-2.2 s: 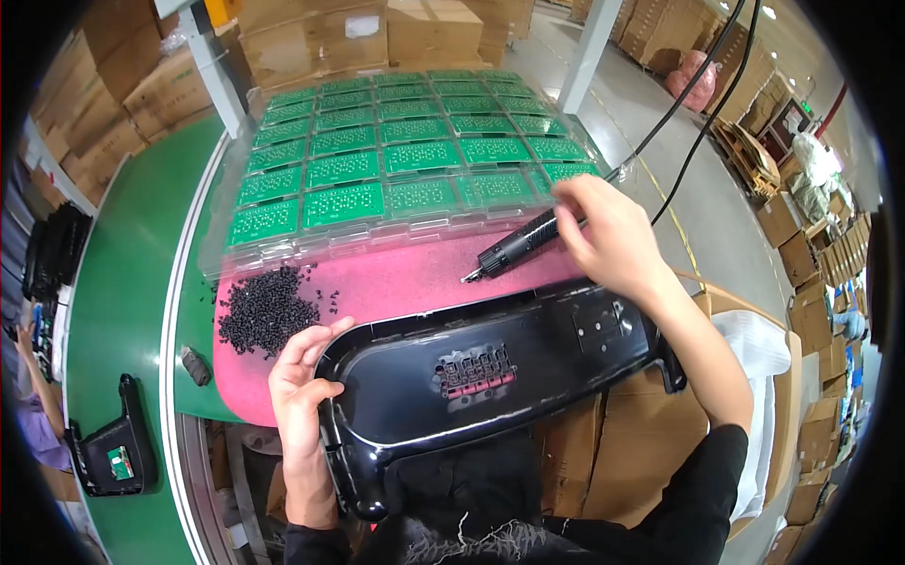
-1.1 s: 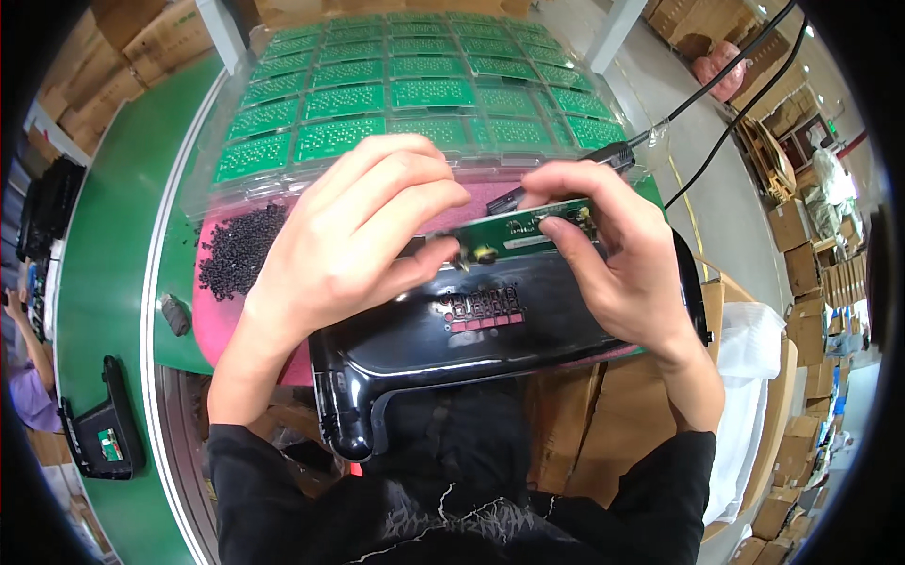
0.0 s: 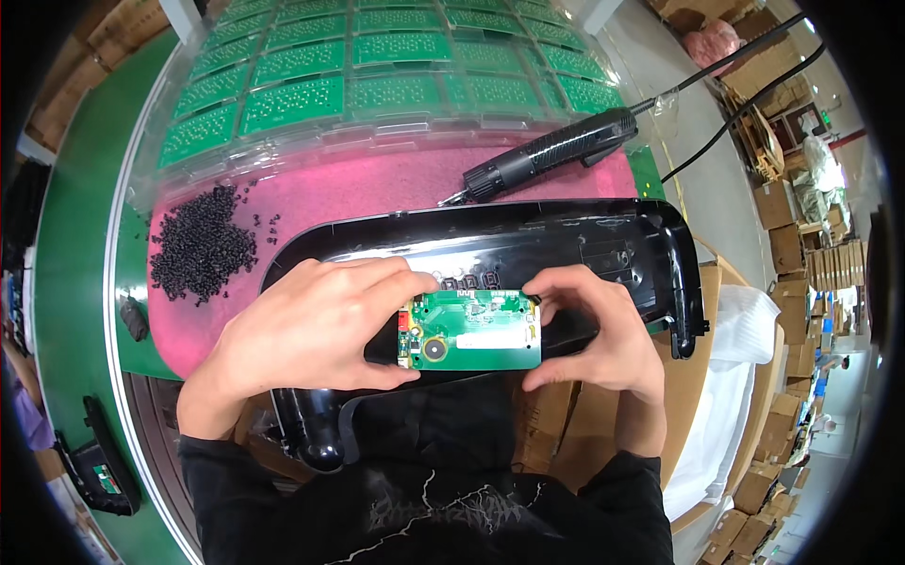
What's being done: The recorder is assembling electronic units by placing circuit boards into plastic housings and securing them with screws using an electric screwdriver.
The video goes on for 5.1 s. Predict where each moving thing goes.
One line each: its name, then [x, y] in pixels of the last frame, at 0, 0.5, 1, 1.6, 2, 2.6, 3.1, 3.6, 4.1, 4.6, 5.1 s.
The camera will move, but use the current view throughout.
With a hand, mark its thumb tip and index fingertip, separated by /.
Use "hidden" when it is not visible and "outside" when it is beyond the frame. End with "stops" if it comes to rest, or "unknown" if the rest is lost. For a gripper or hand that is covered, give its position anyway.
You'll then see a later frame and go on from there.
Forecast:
green circuit board: [470, 331] [460, 294] stops
black electric screwdriver: [549, 153] [549, 153] [549, 153] [549, 153] [551, 142] [604, 174] [653, 318] [661, 361] [680, 340] [671, 255] [647, 229]
pinch of small black screws: hidden hidden hidden hidden [268, 221] [339, 205] [434, 271] [423, 288] [423, 287] hidden hidden
left hand: [399, 366]/[432, 286] [403, 337]/[410, 263] [405, 337]/[413, 258] [383, 294]/[388, 235] [258, 236]/[268, 205] [333, 210]/[341, 188] [401, 271]/[407, 254] [429, 309]/[421, 274] [416, 300]/[419, 271] [419, 291]/[407, 283] [406, 315]/[405, 297]
right hand: [525, 394]/[527, 290] [512, 322]/[510, 249] [510, 321]/[507, 249] [547, 280]/[560, 197] [597, 111]/[619, 85] [726, 130]/[649, 57] [824, 358]/[786, 209] [795, 420]/[754, 286] [794, 383]/[703, 235] [690, 252]/[626, 185] [644, 225]/[594, 180]

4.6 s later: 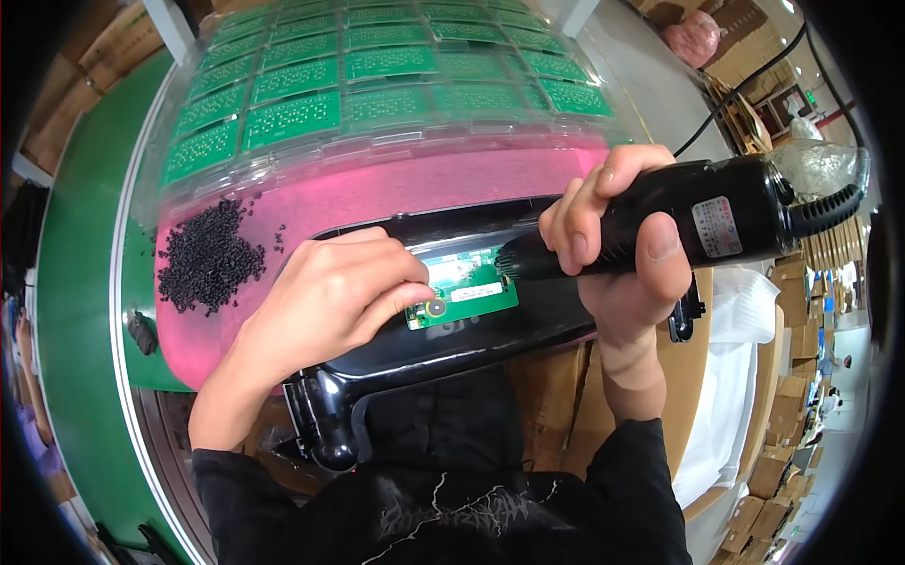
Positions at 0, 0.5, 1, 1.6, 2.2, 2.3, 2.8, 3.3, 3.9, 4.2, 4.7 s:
black electric screwdriver: [643, 223] [622, 205] [617, 202] [635, 244] [597, 320] [585, 326] [532, 239] [516, 226] [496, 187] [517, 252] [547, 293]
left hand: [420, 288]/[409, 282] [409, 315]/[408, 297] [411, 312]/[409, 298] [416, 304]/[421, 289] [406, 284]/[410, 272] [407, 278]/[407, 269] [390, 244]/[380, 243] [386, 261]/[386, 255] [393, 272]/[379, 266] [397, 283]/[391, 267] [413, 288]/[421, 264]
right hand: [661, 220]/[602, 171] [617, 202]/[572, 170] [609, 211]/[560, 164] [758, 262]/[658, 185] [789, 415]/[737, 267] [772, 449]/[724, 292] [603, 246]/[508, 186] [556, 228]/[485, 176] [430, 237]/[426, 182] [571, 268]/[492, 191] [689, 316]/[556, 229]

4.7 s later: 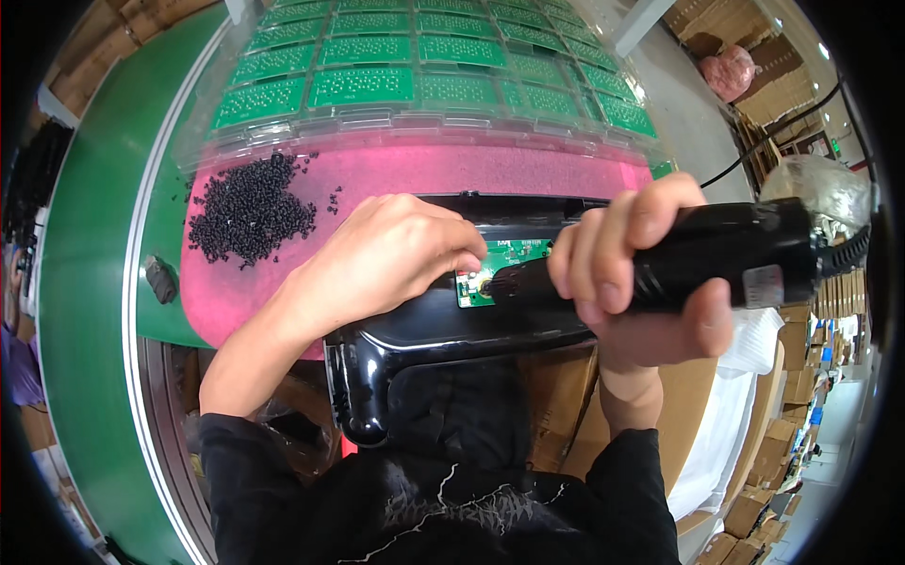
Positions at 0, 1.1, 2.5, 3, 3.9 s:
black plastic housing: [509, 311] [509, 311] [509, 311] [509, 311] [585, 305]
green circuit board: [502, 273] [502, 273] [502, 273] [502, 273] [535, 261]
black electric screwdriver: [651, 263] [624, 261] [689, 265] [676, 242] [604, 152]
left hand: [471, 266]/[481, 243] [465, 243]/[463, 232] [452, 318]/[491, 245] [463, 311]/[493, 253] [406, 231]/[393, 218]
right hand: [750, 290]/[646, 217] [611, 310]/[563, 239] [739, 277]/[674, 226] [722, 257]/[654, 214] [522, 353]/[535, 331]

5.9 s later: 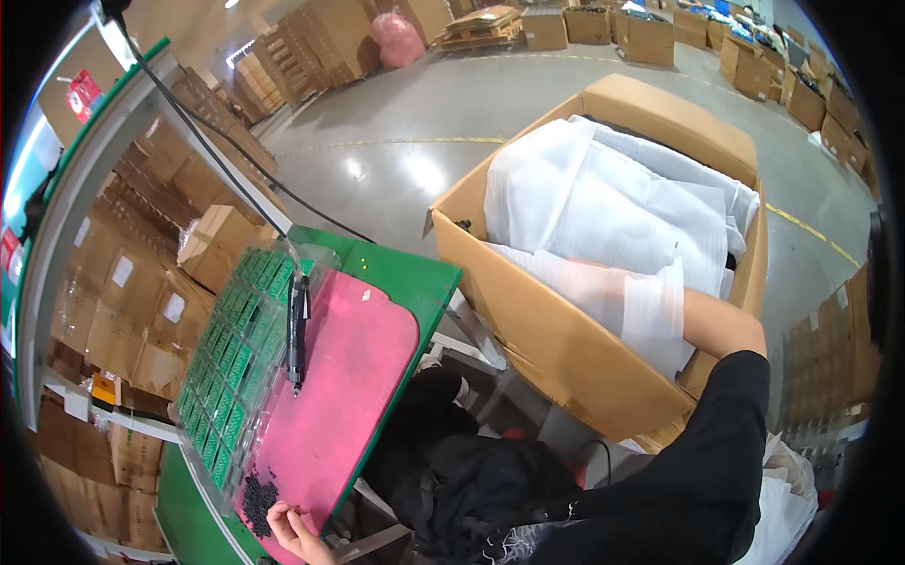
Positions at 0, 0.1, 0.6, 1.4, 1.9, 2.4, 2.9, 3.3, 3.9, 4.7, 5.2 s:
black plastic housing: hidden hidden [619, 230] [437, 369] [365, 413] [362, 419] [371, 428] stops
green circuit board: [242, 322] [242, 322] [242, 322] [242, 322] [242, 322] [245, 316] [242, 430] [268, 445] [307, 449] [312, 445] [319, 443]
white foam wrapping sleeve: [615, 299] [593, 297] [630, 247] [609, 188] stops
left hand: [289, 511]/[280, 504] [288, 510]/[271, 494] [304, 487]/[292, 482] [295, 475]/[264, 450] [290, 444]/[281, 447] [289, 451]/[280, 452] [268, 452]/[228, 429] [292, 469]/[256, 441] [326, 480]/[298, 448] stops
right hand: [584, 283]/[577, 261] [643, 292]/[637, 269] [604, 218]/[608, 192] [449, 376]/[437, 379] [322, 396]/[313, 383] [277, 306]/[260, 303] [259, 404]/[237, 408] [286, 403]/[276, 397] [345, 419]/[322, 401] [353, 428]/[313, 410] [354, 426]/[316, 408]

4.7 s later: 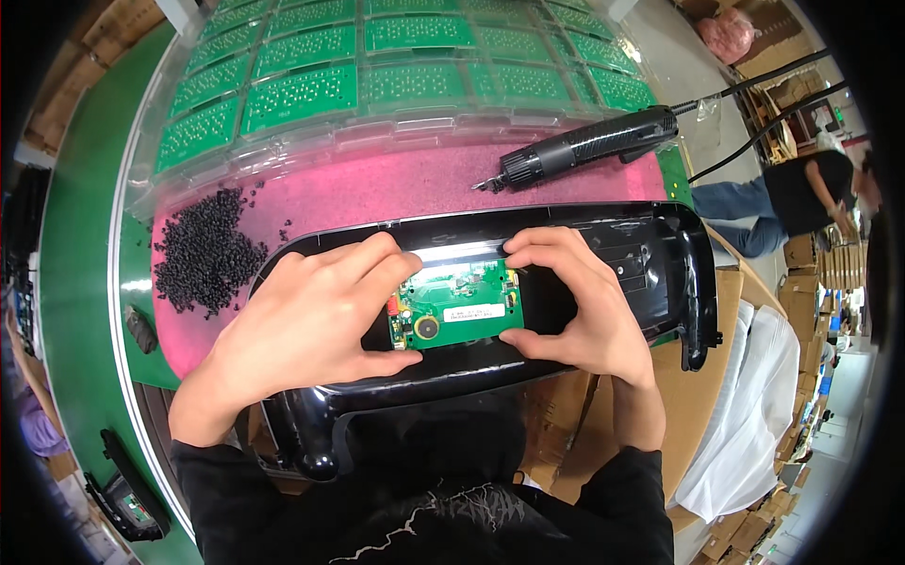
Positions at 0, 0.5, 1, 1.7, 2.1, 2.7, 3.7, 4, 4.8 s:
black electric screwdriver: [584, 147] [584, 147] [584, 147] [584, 147] [571, 140] [649, 224] [669, 418] [655, 408] [669, 262]
black plastic housing: [484, 304] [484, 304] [484, 304] [526, 296] [476, 313] stops
pinch of small black screws: hidden hidden hidden hidden [236, 227] [397, 250] [446, 310] [430, 315] hidden
left hand: [402, 353]/[410, 269] [404, 349]/[416, 265] [402, 353]/[416, 269] [384, 342]/[400, 248] [236, 244]/[235, 211] [367, 256]/[374, 233] [429, 331]/[430, 285] [401, 310]/[408, 290] [414, 337]/[407, 311]
right hand: [516, 333]/[515, 261] [518, 328]/[516, 260] [515, 330]/[514, 260] [537, 271]/[553, 209] [621, 115]/[642, 91] [821, 215]/[746, 128] unknown

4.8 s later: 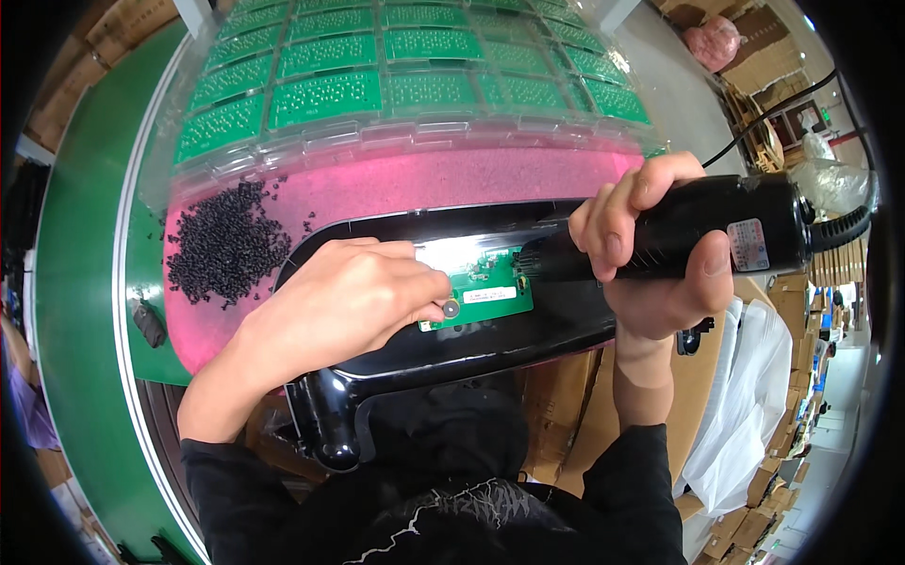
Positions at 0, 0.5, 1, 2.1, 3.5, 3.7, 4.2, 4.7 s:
black electric screwdriver: [665, 233] [654, 253] [636, 343] [516, 241] [683, 296] [681, 291] [674, 291] [684, 351]
left hand: [435, 322]/[428, 297] [433, 322]/[424, 300] [444, 318]/[439, 290] [414, 243]/[397, 227] [436, 264]/[426, 252] [432, 277]/[434, 263] [436, 299]/[446, 285] [441, 316]/[469, 268]
right hand: [740, 242]/[639, 191] [753, 295]/[645, 206] [785, 463]/[745, 322] [527, 327]/[463, 204] [773, 338]/[676, 258] [766, 331]/[663, 255] [732, 348]/[637, 247] [813, 455]/[775, 331]

